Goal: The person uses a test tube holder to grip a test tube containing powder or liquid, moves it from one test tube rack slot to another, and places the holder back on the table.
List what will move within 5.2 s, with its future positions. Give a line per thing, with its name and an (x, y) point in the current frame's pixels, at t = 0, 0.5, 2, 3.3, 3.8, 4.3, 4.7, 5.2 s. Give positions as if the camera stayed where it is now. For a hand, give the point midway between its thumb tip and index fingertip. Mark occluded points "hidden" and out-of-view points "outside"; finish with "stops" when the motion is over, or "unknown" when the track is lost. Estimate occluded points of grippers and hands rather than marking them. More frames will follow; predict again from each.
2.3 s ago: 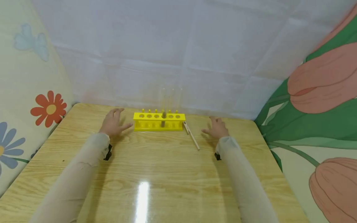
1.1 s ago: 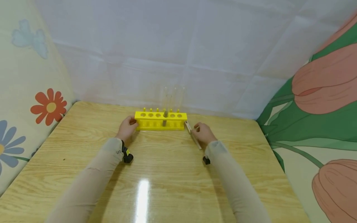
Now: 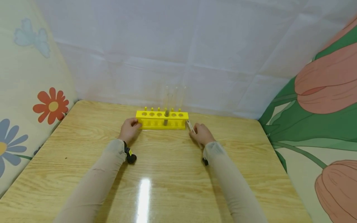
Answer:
wooden test tube holder: (193, 131) (193, 132) (195, 127) (197, 118) (194, 117) (192, 114) (192, 111) (190, 108)
right hand: (194, 134) (193, 134) (197, 131) (199, 122) (197, 121) (195, 119) (196, 117) (195, 114)

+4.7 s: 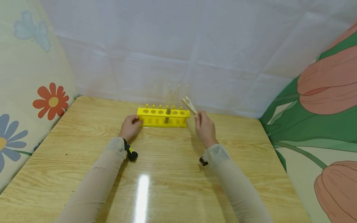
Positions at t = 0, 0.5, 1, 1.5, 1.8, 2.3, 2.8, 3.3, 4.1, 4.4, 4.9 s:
wooden test tube holder: (194, 110) (193, 107) (191, 105) (187, 102) (186, 101) (184, 101) (183, 100) (183, 101) (181, 104) (180, 106) (179, 110)
right hand: (198, 116) (198, 113) (196, 110) (192, 107) (191, 105) (189, 105) (188, 105) (187, 106) (186, 109) (186, 111) (184, 115)

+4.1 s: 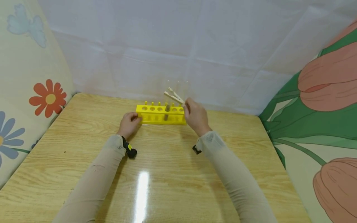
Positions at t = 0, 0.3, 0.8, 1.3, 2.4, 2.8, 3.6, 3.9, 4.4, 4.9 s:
wooden test tube holder: (181, 102) (180, 103) (178, 108) (177, 110) (176, 113) (176, 113) (177, 113) (178, 111) (179, 109) (177, 107)
right hand: (186, 106) (185, 109) (184, 113) (182, 115) (181, 118) (181, 118) (181, 116) (182, 115) (184, 114) (182, 111)

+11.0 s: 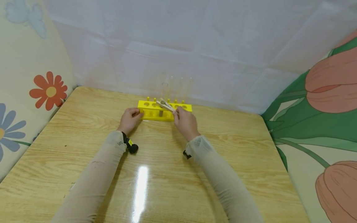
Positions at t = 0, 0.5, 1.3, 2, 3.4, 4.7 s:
wooden test tube holder: (171, 109) (172, 109) (173, 107) (173, 105) (175, 99) (177, 96)
right hand: (175, 113) (177, 114) (178, 112) (179, 110) (180, 104) (182, 102)

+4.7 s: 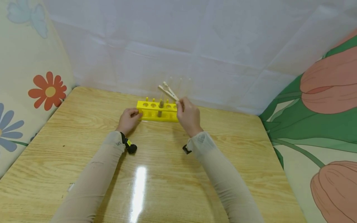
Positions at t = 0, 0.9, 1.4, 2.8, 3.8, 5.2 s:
wooden test tube holder: (174, 97) (175, 94) (176, 93) (189, 106) (195, 114) (198, 122)
right hand: (179, 103) (180, 100) (180, 98) (191, 110) (195, 116) (199, 124)

